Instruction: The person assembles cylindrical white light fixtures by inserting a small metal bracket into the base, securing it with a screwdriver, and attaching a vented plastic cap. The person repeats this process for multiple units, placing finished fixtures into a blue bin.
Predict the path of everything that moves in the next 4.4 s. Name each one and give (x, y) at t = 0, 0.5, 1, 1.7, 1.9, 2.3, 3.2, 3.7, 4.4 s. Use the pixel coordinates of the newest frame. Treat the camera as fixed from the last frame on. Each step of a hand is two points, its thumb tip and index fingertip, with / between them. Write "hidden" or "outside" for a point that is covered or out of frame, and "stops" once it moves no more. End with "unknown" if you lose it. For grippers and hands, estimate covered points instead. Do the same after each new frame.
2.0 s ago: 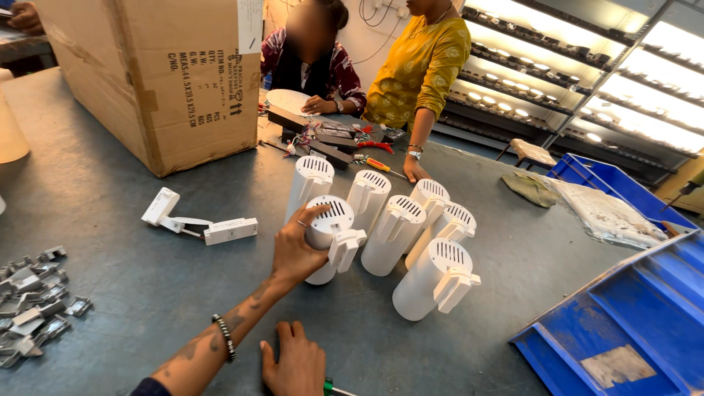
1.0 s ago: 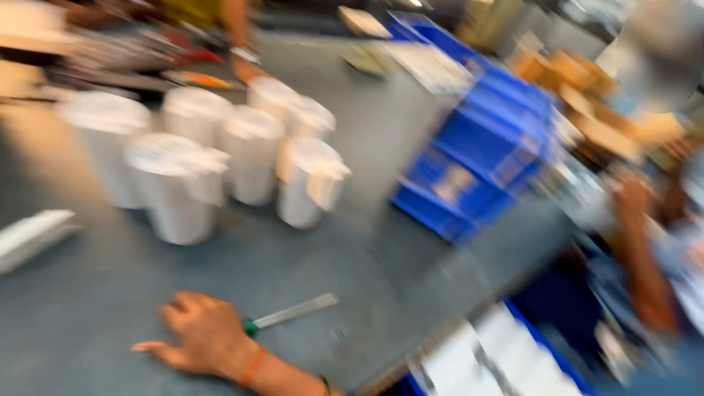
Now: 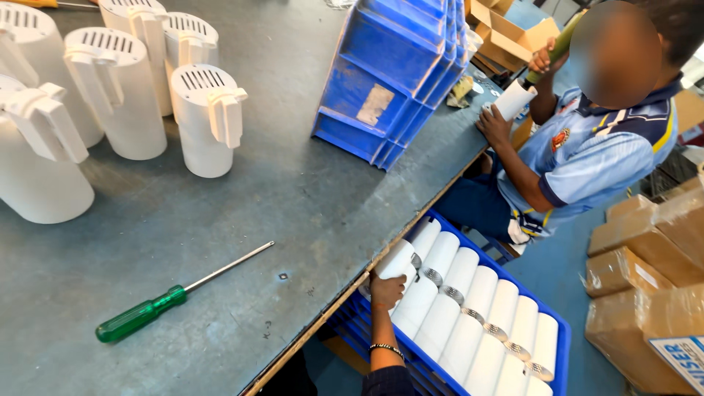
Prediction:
white cylindrical housing with wires: (394, 267) (442, 256) (256, 259) outside outside outside outside outside outside
left hand: (353, 275)/(406, 257) (391, 263)/(444, 249) (288, 329)/(284, 266) outside outside outside outside outside outside
right hand: (365, 255)/(415, 270) (417, 254)/(446, 254) (255, 308)/(277, 256) (105, 358)/(48, 319) (71, 389)/(4, 379) (56, 385)/(41, 389) outside (43, 386)/(35, 382) (43, 364)/(44, 360)

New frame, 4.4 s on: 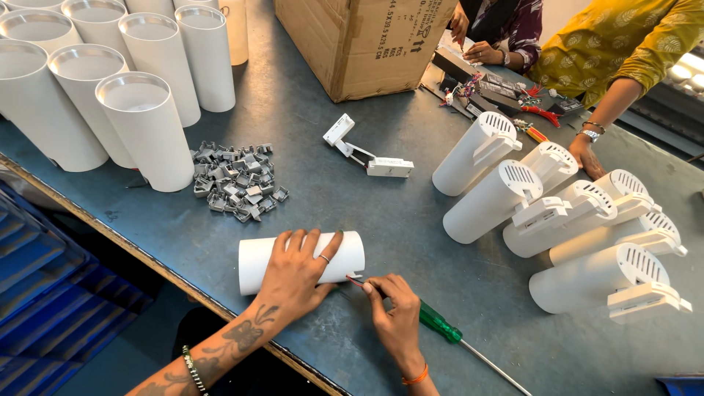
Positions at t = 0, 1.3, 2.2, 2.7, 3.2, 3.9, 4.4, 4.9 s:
white cylindrical housing with wires: (301, 262) (313, 266) (312, 269) (295, 276) (309, 279) (305, 281) (311, 286) (317, 283)
white cap and track adapter with wired driver: (364, 157) (364, 157) (447, 188) outside (448, 366) (437, 378) (441, 368) (446, 367)
left hand: (331, 286)/(338, 233) (369, 288)/(371, 288) (372, 287)/(374, 283) (361, 298)/(365, 298) (366, 303)/(374, 304) (364, 306)/(370, 312) (364, 311)/(366, 313) (368, 311)/(372, 315)
right hand: (365, 286)/(365, 284) (398, 262)/(394, 267) (471, 185)/(490, 173) outside (379, 357)/(388, 328) (410, 384)/(429, 354) (417, 366)/(435, 352) (390, 325)/(390, 320)

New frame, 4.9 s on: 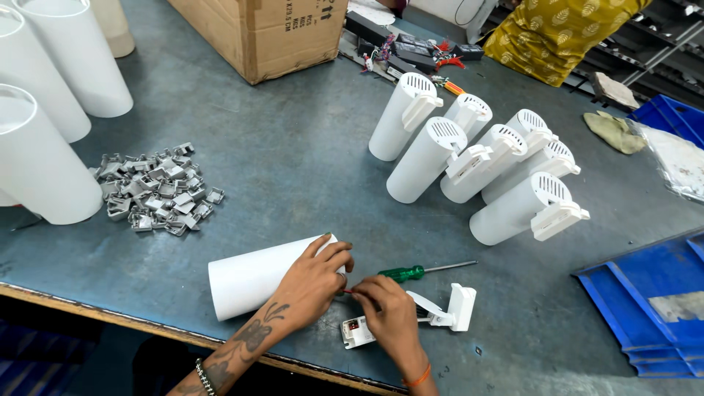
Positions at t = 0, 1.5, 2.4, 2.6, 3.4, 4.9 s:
white cylindrical housing with wires: (276, 275) (285, 283) (284, 287) stops
green-handled screwdriver: (426, 271) (563, 307) (443, 340) (443, 327) (425, 312) (415, 299)
left hand: (333, 287)/(337, 290) (339, 320)/(338, 328) (336, 315)/(333, 324) (335, 314)/(332, 324) (335, 313)/(332, 320) (346, 319)/(340, 323)
right hand: (356, 295)/(355, 290) (556, 300)/(569, 289) (564, 355)/(492, 357) (564, 353)/(489, 351) (520, 299)/(470, 320) (500, 277)/(453, 302)

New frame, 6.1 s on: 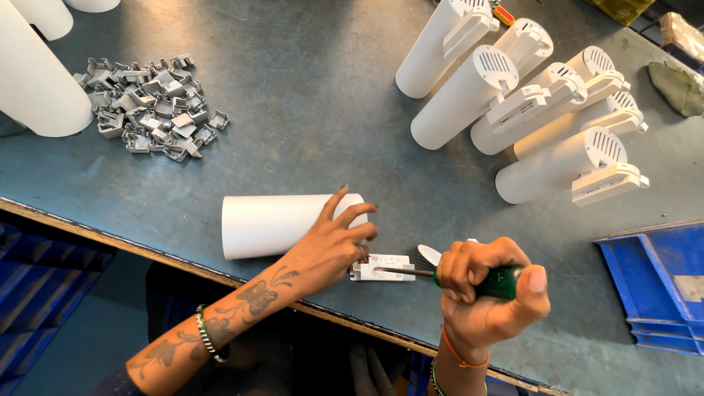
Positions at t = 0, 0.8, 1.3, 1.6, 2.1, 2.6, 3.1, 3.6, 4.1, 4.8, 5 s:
white cylindrical housing with wires: (294, 225) (290, 219) (295, 205) (296, 206) stops
green-handled screwdriver: (442, 275) (439, 281) (418, 264) (414, 263) (408, 276) (411, 275) (411, 278) (425, 299) (426, 302) (477, 290) (452, 273)
left hand: (354, 261)/(354, 263) (354, 255)/(359, 251) (356, 227)/(361, 201) (352, 234)/(366, 200) (304, 226)/(330, 190) (355, 245)/(355, 242) (351, 245)/(352, 243) (346, 251)/(346, 244) (345, 256)/(341, 252) stops
right hand: (545, 274)/(476, 284) (494, 306)/(461, 290) (371, 238)/(369, 228) (369, 243)/(365, 233) (370, 262)/(362, 243) (374, 258)/(368, 241) (369, 256)/(367, 242) (366, 276)/(377, 244) (366, 279)/(375, 246) (457, 277)/(458, 280) (594, 313)/(497, 286)

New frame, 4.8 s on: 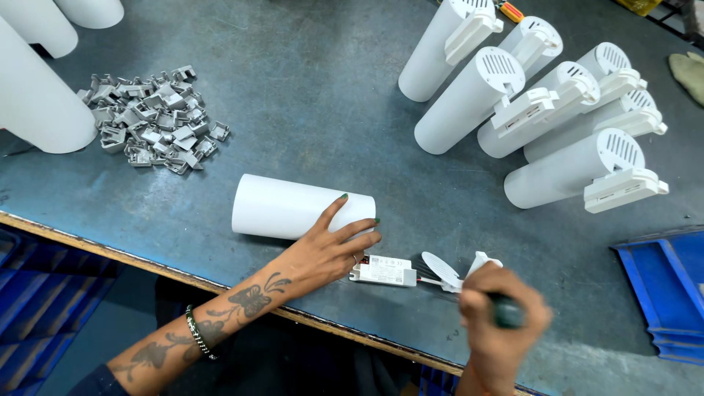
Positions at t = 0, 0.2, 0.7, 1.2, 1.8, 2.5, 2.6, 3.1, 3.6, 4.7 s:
green-handled screwdriver: (484, 303) (458, 284) (442, 270) (435, 265) (422, 265) (422, 266) (454, 263) (469, 214) (461, 214) (461, 214)
left hand: (355, 266)/(351, 262) (355, 266)/(348, 264) (361, 264)/(354, 261) (362, 261)/(360, 254) (363, 263)/(356, 260) (363, 264)/(365, 261) (358, 265)/(374, 254) (201, 157)/(200, 139) (216, 161)/(217, 142) (300, 268)/(297, 260)
right hand: (462, 289)/(464, 291) (609, 330)/(505, 298) (576, 284)/(482, 283) (559, 267)/(475, 275) (520, 261)/(450, 271) (524, 270)/(456, 276) (543, 277)/(477, 274) (425, 205)/(417, 188) (411, 239)/(410, 220) (353, 294)/(358, 260)

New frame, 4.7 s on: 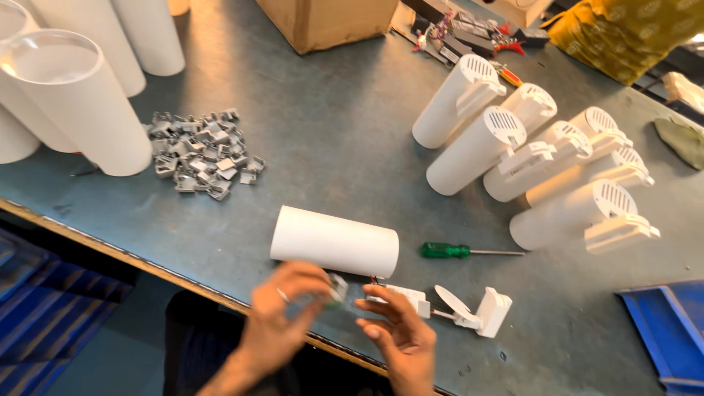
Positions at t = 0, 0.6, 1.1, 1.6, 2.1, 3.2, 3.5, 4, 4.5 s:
white cap and track adapter with wired driver: (438, 309) (444, 308) (448, 299) (457, 290) (453, 295) stops
small grey bracket clip: (337, 289) (422, 308) hidden hidden hidden (402, 272) (393, 274) (386, 278) (383, 281)
left hand: (320, 295)/(319, 287) (351, 297)/(354, 272) (336, 266)/(363, 210) (319, 262)/(362, 226) (363, 300)/(388, 242) (382, 304)/(381, 251) (379, 310)/(374, 256) (378, 291)/(367, 251) (372, 289)/(365, 254)
right hand: (367, 325)/(374, 292) (420, 308)/(410, 291) (396, 300)/(409, 270) (396, 284)/(405, 254) (415, 288)/(402, 260) (403, 280)/(401, 264) (396, 280)/(393, 265) (389, 282)/(385, 268) (388, 281)/(384, 269)

